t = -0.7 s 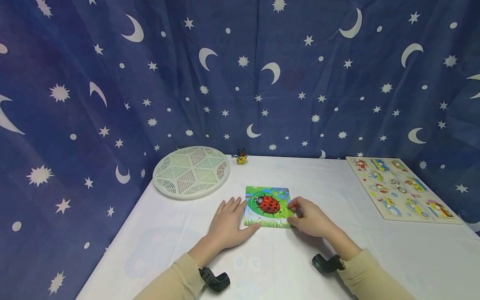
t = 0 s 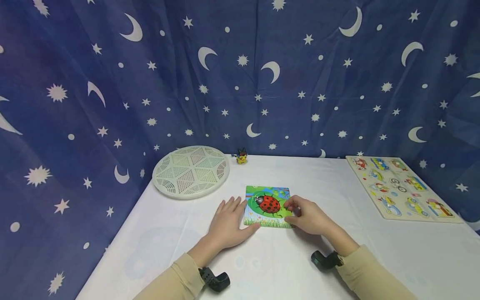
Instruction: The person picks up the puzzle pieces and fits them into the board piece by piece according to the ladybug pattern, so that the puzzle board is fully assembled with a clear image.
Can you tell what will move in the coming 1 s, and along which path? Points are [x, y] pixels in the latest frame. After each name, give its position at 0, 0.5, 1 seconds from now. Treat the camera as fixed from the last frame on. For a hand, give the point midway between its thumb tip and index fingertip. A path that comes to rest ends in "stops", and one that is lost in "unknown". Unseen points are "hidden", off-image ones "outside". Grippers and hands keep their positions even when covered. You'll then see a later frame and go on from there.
right hand: [284, 213] [283, 219] [289, 198]

